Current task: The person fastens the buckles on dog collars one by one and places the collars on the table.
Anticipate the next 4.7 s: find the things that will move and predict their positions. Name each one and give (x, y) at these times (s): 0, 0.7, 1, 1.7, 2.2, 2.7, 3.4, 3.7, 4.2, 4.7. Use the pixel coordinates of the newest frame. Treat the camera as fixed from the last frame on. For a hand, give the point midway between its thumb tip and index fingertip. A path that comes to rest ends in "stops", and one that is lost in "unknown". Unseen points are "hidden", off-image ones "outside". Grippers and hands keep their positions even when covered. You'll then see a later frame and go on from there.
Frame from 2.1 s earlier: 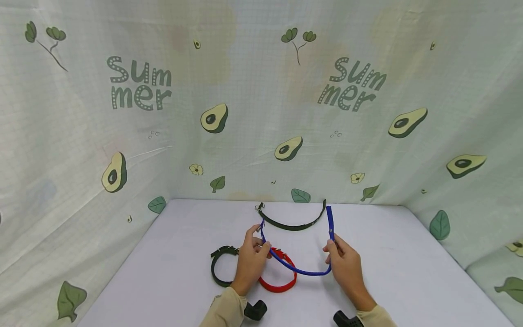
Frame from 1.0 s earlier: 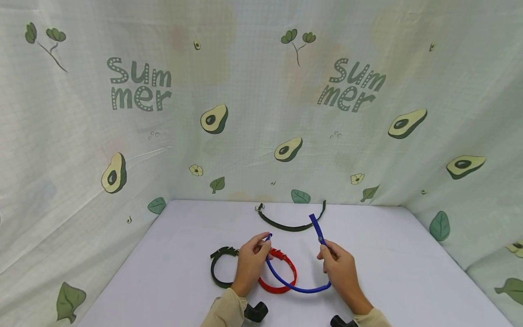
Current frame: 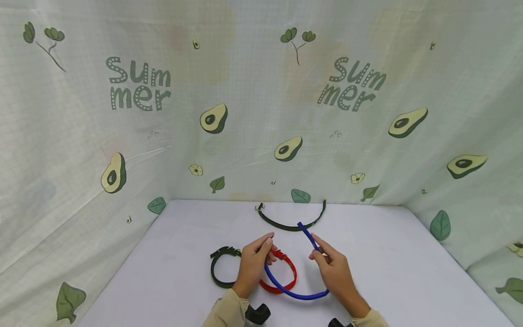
blue dog collar: (302, 297) (301, 299) (300, 299) (299, 301) (298, 301) (298, 303) (297, 300) (297, 301) (295, 299) (290, 288)
left hand: (275, 239) (277, 241) (282, 243) (287, 247) (291, 255) (293, 253) (292, 251) (289, 247) (288, 247) (283, 244)
right hand: (316, 245) (308, 255) (304, 257) (302, 258) (301, 255) (298, 258) (297, 262) (299, 265) (298, 260) (295, 245)

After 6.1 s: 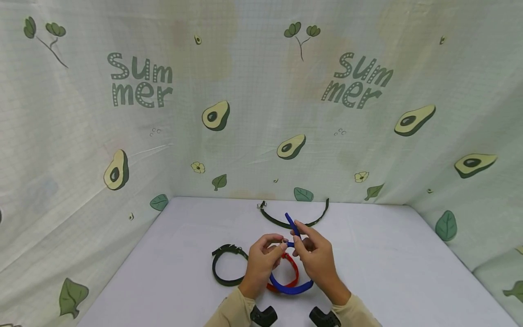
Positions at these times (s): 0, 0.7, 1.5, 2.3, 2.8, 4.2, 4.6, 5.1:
right hand: (295, 234) (298, 242) (296, 244) (286, 245) (291, 244) (294, 244) (295, 241) (294, 239)

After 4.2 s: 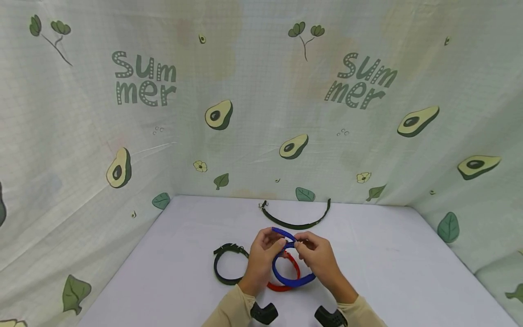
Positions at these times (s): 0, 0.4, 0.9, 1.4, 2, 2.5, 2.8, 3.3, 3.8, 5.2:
left hand: (283, 237) (294, 246) (295, 246) (294, 245) (294, 246) (293, 244) (294, 246) (288, 241) (290, 242) (296, 245)

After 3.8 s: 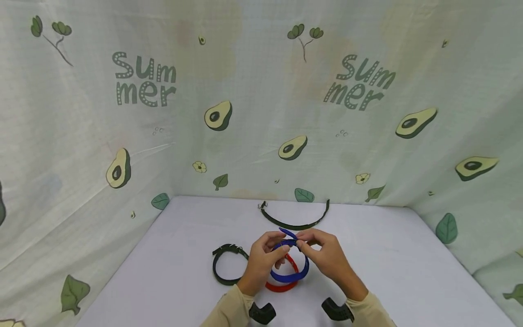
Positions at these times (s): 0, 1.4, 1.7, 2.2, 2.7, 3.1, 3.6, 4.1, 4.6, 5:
left hand: (289, 242) (295, 245) (294, 245) (296, 245) (296, 245) (295, 245) (288, 241) (288, 241) (283, 237) (274, 233)

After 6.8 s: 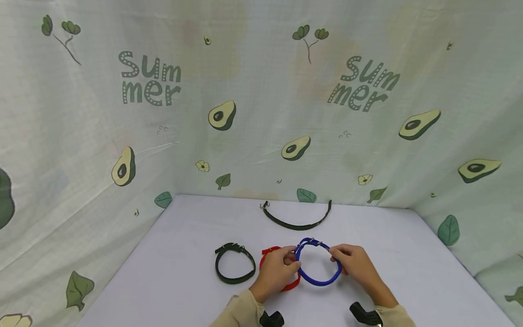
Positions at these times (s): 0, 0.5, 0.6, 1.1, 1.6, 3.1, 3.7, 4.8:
left hand: (302, 260) (308, 265) (310, 265) (312, 268) (311, 272) (287, 244) (280, 230) (276, 224)
right hand: (332, 254) (337, 257) (337, 258) (337, 260) (336, 261) (333, 238) (325, 230) (322, 227)

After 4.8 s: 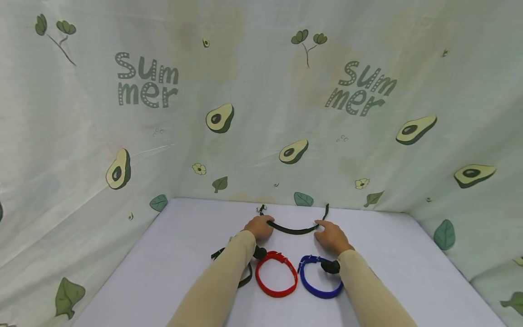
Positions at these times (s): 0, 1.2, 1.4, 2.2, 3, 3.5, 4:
dark green dog collar: (294, 232) (293, 227) (293, 233) (292, 254) (298, 262) (299, 268) (300, 277)
right hand: (319, 231) (316, 233) (315, 236) (317, 247) (336, 236) stops

